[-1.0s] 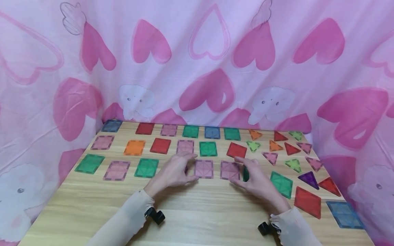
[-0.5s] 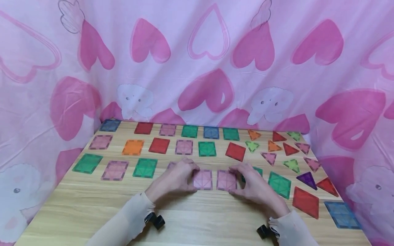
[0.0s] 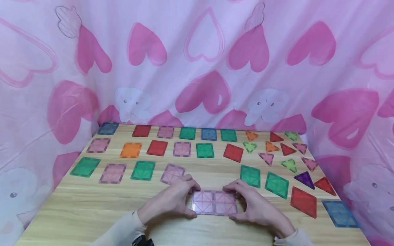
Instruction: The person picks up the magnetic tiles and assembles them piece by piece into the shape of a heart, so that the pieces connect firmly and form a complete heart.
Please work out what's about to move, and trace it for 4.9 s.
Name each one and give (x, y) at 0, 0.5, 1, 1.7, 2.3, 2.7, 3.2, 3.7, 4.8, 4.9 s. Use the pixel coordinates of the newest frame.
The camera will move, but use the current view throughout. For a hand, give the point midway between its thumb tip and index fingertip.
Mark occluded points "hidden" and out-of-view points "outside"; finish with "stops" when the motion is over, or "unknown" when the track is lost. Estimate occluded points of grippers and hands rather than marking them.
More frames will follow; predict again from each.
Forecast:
green square magnetic tile: (205, 150) (205, 150) (205, 152) (202, 173) (201, 181) (203, 184) (206, 184) (208, 180) stops
green square magnetic tile: (250, 176) (250, 176) (250, 176) (250, 176) (250, 175) (247, 176) (230, 182) (229, 182) (228, 178) (228, 178)
left hand: (198, 206) (202, 166) (201, 158) (199, 175) (196, 186) (199, 187) (201, 187) (204, 184) stops
right hand: (226, 204) (229, 203) (230, 201) (231, 201) (245, 182) (250, 183) (232, 191) (230, 193) (272, 182) (271, 180)

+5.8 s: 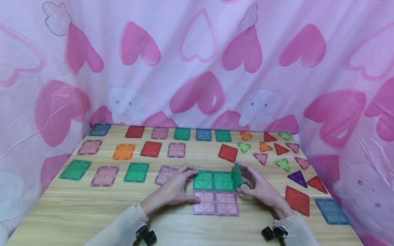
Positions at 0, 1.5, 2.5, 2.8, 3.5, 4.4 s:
red square magnetic tile: (297, 200) (296, 200) (243, 198) (241, 194) stops
right hand: (238, 177) (300, 201) (243, 202) (242, 198) (240, 196) (240, 195)

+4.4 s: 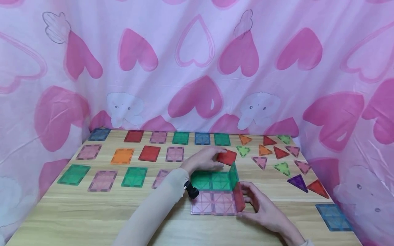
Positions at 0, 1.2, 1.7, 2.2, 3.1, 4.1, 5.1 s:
red square magnetic tile: (227, 157) (215, 159) (221, 166) (221, 166) (221, 166) (217, 162) (217, 162)
pink square magnetic tile: (175, 154) (175, 154) (175, 154) (177, 155) (181, 156) (197, 161) (198, 161)
left hand: (227, 160) (211, 162) (217, 169) (196, 153) (184, 155) (199, 163) (196, 162)
right hand: (238, 200) (238, 200) (238, 200) (238, 200) (238, 200) (233, 198) (339, 203)

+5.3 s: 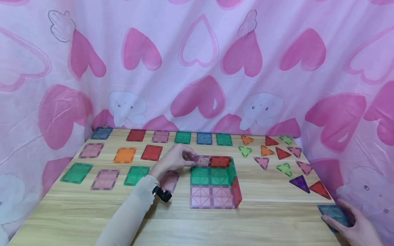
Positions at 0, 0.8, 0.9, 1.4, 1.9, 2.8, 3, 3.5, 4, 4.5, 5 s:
pink square magnetic tile: (222, 197) (222, 197) (222, 197) (222, 197) (222, 197) (223, 190) stops
blue square magnetic tile: (335, 217) (314, 207) (306, 207) (256, 214) (233, 210) (227, 200) stops
pink square magnetic tile: (169, 182) (169, 182) (169, 182) (169, 182) (169, 182) (169, 182) (169, 182) (169, 182) (171, 183) (177, 182) (179, 197)
left hand: (198, 162) (198, 163) (198, 163) (198, 163) (198, 163) (198, 158) (192, 153) (169, 175) (172, 185) (177, 186) (172, 201)
right hand: (337, 211) (319, 205) (312, 207) (262, 214) (240, 211) (233, 189) stops

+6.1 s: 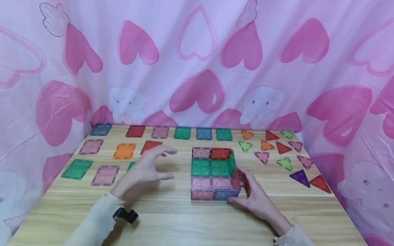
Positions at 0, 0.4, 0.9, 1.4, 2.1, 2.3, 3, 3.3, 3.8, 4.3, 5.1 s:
red square magnetic tile: (151, 146) (151, 146) (154, 151) (176, 157) (191, 163) (191, 163) stops
green square magnetic tile: (131, 167) (131, 167) (131, 167) (131, 167) (131, 167) (131, 167) (131, 167) (131, 167) (147, 178) (181, 190) (190, 184)
left hand: (176, 166) (156, 148) (157, 150) (177, 155) (190, 162) (192, 162) (176, 156) (147, 170) (147, 176) (178, 187) (188, 182)

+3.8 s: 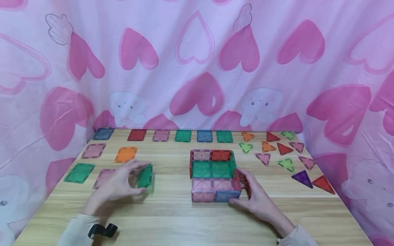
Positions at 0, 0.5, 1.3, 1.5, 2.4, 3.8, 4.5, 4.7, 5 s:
pink square magnetic tile: (203, 186) (203, 186) (202, 186) (196, 187) (175, 183) stops
pink square magnetic tile: (223, 186) (223, 186) (222, 185) (217, 186) (195, 182) stops
green square magnetic tile: (202, 169) (202, 169) (201, 169) (195, 170) (175, 167) stops
green square magnetic tile: (221, 169) (221, 169) (220, 169) (215, 170) (195, 168) stops
green square magnetic tile: (233, 165) (233, 165) (232, 165) (226, 164) (205, 164) stops
red square magnetic tile: (236, 180) (236, 180) (236, 180) (230, 180) (206, 177) stops
red square magnetic tile: (220, 155) (220, 155) (220, 156) (214, 155) (193, 153) stops
pink square magnetic tile: (201, 155) (201, 155) (200, 155) (195, 155) (175, 153) stops
blue square magnetic tile: (227, 196) (227, 196) (226, 196) (221, 196) (196, 192) stops
pink square magnetic tile: (203, 197) (203, 197) (202, 196) (197, 197) (172, 193) stops
red square magnetic tile: (191, 164) (191, 164) (190, 163) (184, 162) (164, 159) stops
green square magnetic tile: (145, 178) (179, 189) (190, 185) (184, 185) (161, 180) stops
green square magnetic tile: (225, 137) (225, 137) (225, 137) (225, 137) (225, 137) (202, 147) (196, 155) stops
left hand: (148, 178) (179, 189) (189, 184) (185, 183) (166, 177) stops
right hand: (233, 184) (233, 184) (232, 184) (227, 184) (223, 143) (204, 144) (204, 144) (212, 138) (212, 141)

